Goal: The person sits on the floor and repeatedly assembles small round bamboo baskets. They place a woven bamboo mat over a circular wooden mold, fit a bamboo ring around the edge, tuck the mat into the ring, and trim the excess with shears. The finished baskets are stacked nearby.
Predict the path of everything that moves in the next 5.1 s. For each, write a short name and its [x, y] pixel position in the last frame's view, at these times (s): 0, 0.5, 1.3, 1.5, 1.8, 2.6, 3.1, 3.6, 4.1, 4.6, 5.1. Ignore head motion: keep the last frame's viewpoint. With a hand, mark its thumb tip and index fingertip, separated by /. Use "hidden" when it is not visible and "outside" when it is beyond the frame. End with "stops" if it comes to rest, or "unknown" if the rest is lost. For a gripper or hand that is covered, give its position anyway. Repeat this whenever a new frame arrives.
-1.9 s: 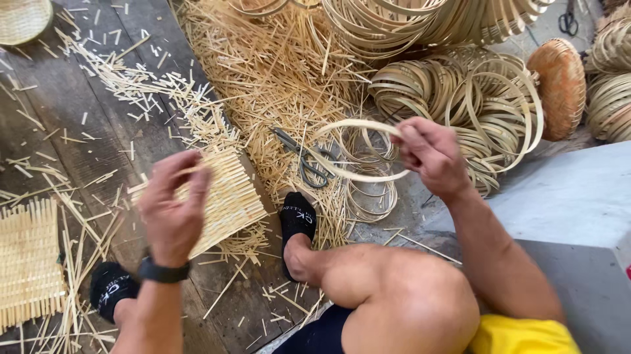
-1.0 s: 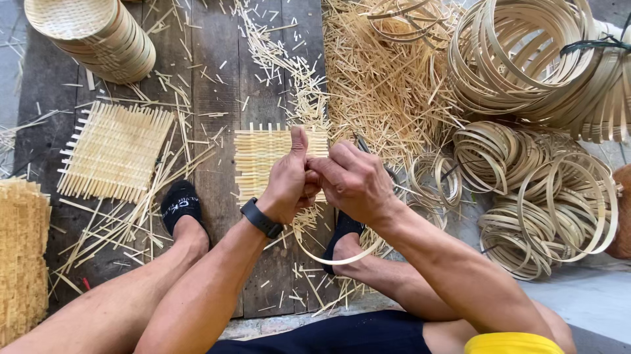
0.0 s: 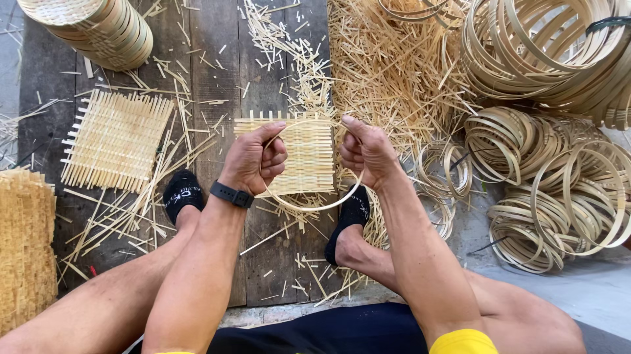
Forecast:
thin bamboo ring: [311, 164] [295, 145] [281, 158] [282, 157] [281, 157] [280, 158] [285, 151] [284, 150] [282, 150] [282, 154] [286, 156]
woven bamboo mat: [294, 155] [294, 155] [294, 155] [294, 155] [294, 155] [294, 155] [284, 144] [284, 142] [281, 150] [282, 154] [285, 156]
left hand: [277, 124]/[273, 142] [251, 122]/[262, 129] [250, 155]/[245, 151] [252, 156]/[247, 152] [251, 155]/[247, 151] [251, 157]/[246, 152] [276, 125]/[278, 121] [274, 127]/[276, 121] [275, 119]/[278, 123] [277, 123]/[275, 128] [282, 121]/[277, 132]
right hand: [345, 121]/[356, 146] [333, 135]/[332, 142] [311, 151]/[313, 147] [313, 151]/[315, 146] [311, 151]/[315, 146] [308, 151]/[312, 147] [269, 185]/[265, 137] [263, 179]/[265, 141] [280, 125]/[284, 119] [282, 119]/[292, 119] [289, 123]/[298, 128]

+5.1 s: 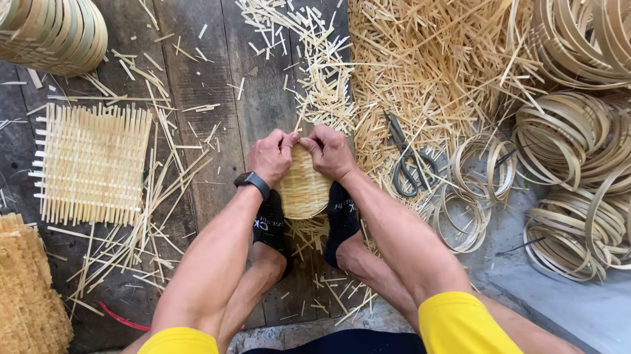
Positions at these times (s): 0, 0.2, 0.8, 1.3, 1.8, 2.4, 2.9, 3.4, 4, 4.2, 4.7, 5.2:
thin bamboo ring: [302, 178] [298, 180] [300, 183] [299, 187] [310, 184] [297, 193] [314, 183] [319, 185] [317, 189] [318, 191] [317, 187] [312, 186]
woven bamboo mat: [302, 181] [298, 183] [299, 188] [300, 189] [310, 186] [267, 183] [288, 169] [296, 164] [306, 161] [309, 161] hidden hidden
round wooden mold with block handle: hidden hidden hidden hidden hidden [300, 192] [318, 182] [324, 184] [321, 190] [322, 192] [319, 188] [313, 186]
metal shears: [409, 158] [409, 158] [409, 158] [409, 158] [409, 158] [387, 165] [393, 183] [361, 172] [368, 171] [356, 166] [361, 170] [368, 171]
left hand: [294, 134]/[288, 145] [295, 132]/[285, 145] [284, 130]/[279, 132] [262, 163]/[264, 168] [312, 167]/[304, 146] [322, 209]/[284, 178] [323, 208]/[334, 162] [326, 204]/[316, 161] [327, 212]/[334, 173] [326, 217]/[340, 181] [317, 213]/[318, 164] [320, 209]/[302, 160]
right hand: [304, 139]/[315, 144] [306, 134]/[315, 141] [298, 129]/[302, 135] [264, 154]/[283, 152] [474, 168]/[489, 154] [391, 192]/[402, 176] [386, 195]/[394, 195] [370, 182]/[387, 171] [375, 176]/[387, 166] [374, 176]/[380, 166] [371, 176]/[382, 169] [372, 176]/[381, 164]

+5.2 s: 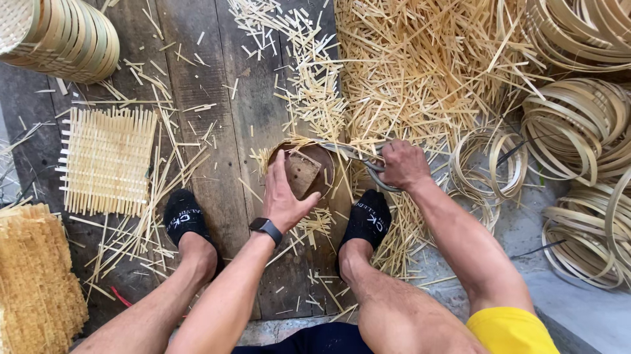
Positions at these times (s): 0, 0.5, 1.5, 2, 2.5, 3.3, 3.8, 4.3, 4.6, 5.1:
thin bamboo ring: [301, 173] [303, 174] [303, 177] [302, 175] [303, 176] [299, 172] [319, 180] stops
round wooden mold with block handle: [302, 173] [305, 175] [306, 178] [305, 177] [306, 178] [300, 173] [317, 187] [320, 183] [322, 182] [321, 197]
metal shears: [367, 160] [357, 158] [361, 164] [351, 159] [348, 156] [376, 157] [417, 146] stops
left hand: [311, 197]/[289, 148] [301, 199]/[300, 154] [307, 200]/[305, 157] [322, 198]/[320, 162] [316, 202]/[315, 153] [307, 185]/[275, 140] [316, 155]/[314, 147] [316, 144]/[316, 137] [299, 178]/[292, 173] [314, 179]/[318, 158]
right hand: [374, 165]/[384, 154] [368, 171]/[382, 158] [372, 176]/[386, 163] [366, 173]/[383, 156] [370, 166]/[382, 156] [384, 166]/[396, 170] [347, 172]/[348, 156] [341, 164]/[340, 153] [347, 170]/[355, 153] [326, 180]/[316, 149]

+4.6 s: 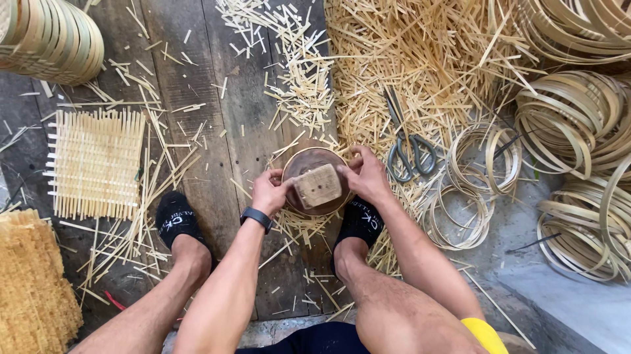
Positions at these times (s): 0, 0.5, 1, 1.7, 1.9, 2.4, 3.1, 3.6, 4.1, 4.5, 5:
thin bamboo ring: [314, 180] [311, 179] [317, 174] [325, 160] [323, 165] [321, 159] [310, 165] [310, 183] [310, 178] [288, 183] [281, 180]
woven bamboo mat: hidden hidden hidden hidden hidden hidden hidden [310, 186] [311, 186] [285, 188] [275, 173]
round wooden mold with block handle: [315, 182] [312, 197] [318, 188] [323, 178] [324, 178] [321, 177] [315, 159] [312, 220] [303, 194] [296, 171] [297, 189]
left hand: [292, 178]/[286, 173] [304, 179]/[307, 158] [304, 176]/[302, 152] [308, 164]/[315, 147] [309, 174]/[308, 149] [309, 161]/[310, 145] [313, 180]/[292, 144] [304, 171]/[291, 147] [305, 166]/[290, 145] [251, 164]/[263, 152] [255, 170]/[270, 166]
right hand: [340, 169]/[347, 152] [317, 180]/[305, 149] [331, 171]/[327, 154] [335, 165]/[335, 146] [334, 175]/[333, 154] [332, 159]/[327, 141] [323, 190]/[342, 143] [308, 188]/[323, 155] [309, 179]/[323, 151] [300, 206]/[305, 185] [301, 190]/[315, 165]

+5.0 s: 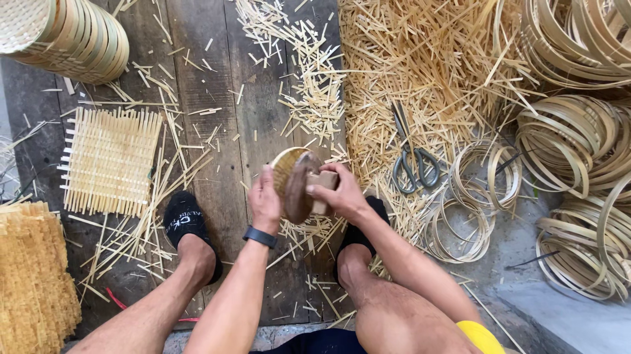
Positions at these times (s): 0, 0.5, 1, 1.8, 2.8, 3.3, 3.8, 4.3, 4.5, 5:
thin bamboo ring: [290, 179] [283, 189] [187, 8] hidden hidden hidden hidden hidden hidden hidden
woven bamboo mat: [285, 172] [283, 189] [187, 8] hidden hidden hidden hidden hidden hidden hidden
round wooden mold with block handle: [306, 188] [370, 186] [367, 194] [289, 171] [286, 170] [286, 170] hidden hidden hidden hidden
woven bamboo mat: [111, 161] [111, 161] [111, 161] [111, 161] [116, 165] outside [290, 173] [291, 168] [290, 165] [292, 159]
left hand: [266, 168]/[280, 165] [251, 171]/[259, 176] [205, 107]/[211, 107] [145, 165]/[115, 154] [110, 207]/[105, 210] outside [259, 182]/[238, 167] [261, 180]/[246, 166] [286, 192]/[278, 152] [294, 202]/[306, 169]
right hand: [310, 188]/[323, 167] [381, 187]/[384, 172] [377, 191]/[379, 176] [325, 181]/[322, 187] [331, 188]/[326, 190] [332, 180]/[325, 181] [328, 175]/[331, 169] [327, 176]/[332, 173] [327, 174]/[332, 171] [327, 170]/[333, 168]

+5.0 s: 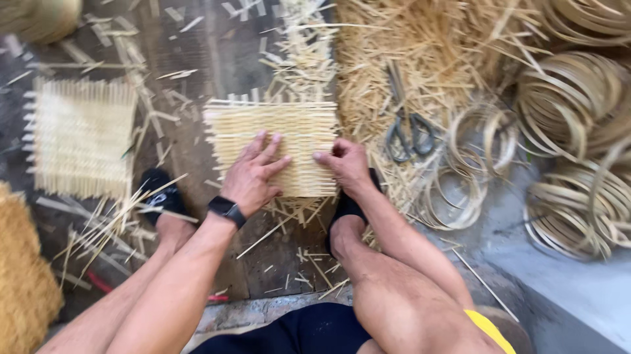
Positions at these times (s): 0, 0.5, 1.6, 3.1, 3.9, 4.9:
woven bamboo mat: [274, 147] [278, 140] [278, 130] [273, 151] stops
thin bamboo ring: hidden [501, 132] [528, 126] [323, 211] [328, 290] hidden
left hand: [279, 193]/[290, 157] [277, 188]/[287, 153] [286, 174]/[285, 137] [261, 203]/[282, 215] [242, 178]/[278, 228] [197, 133]/[223, 135]
right hand: [313, 156]/[318, 153] [481, 147]/[497, 145] [572, 156]/[557, 151] [368, 195]/[419, 152] [289, 235]/[286, 234] [562, 1]/[535, 24]

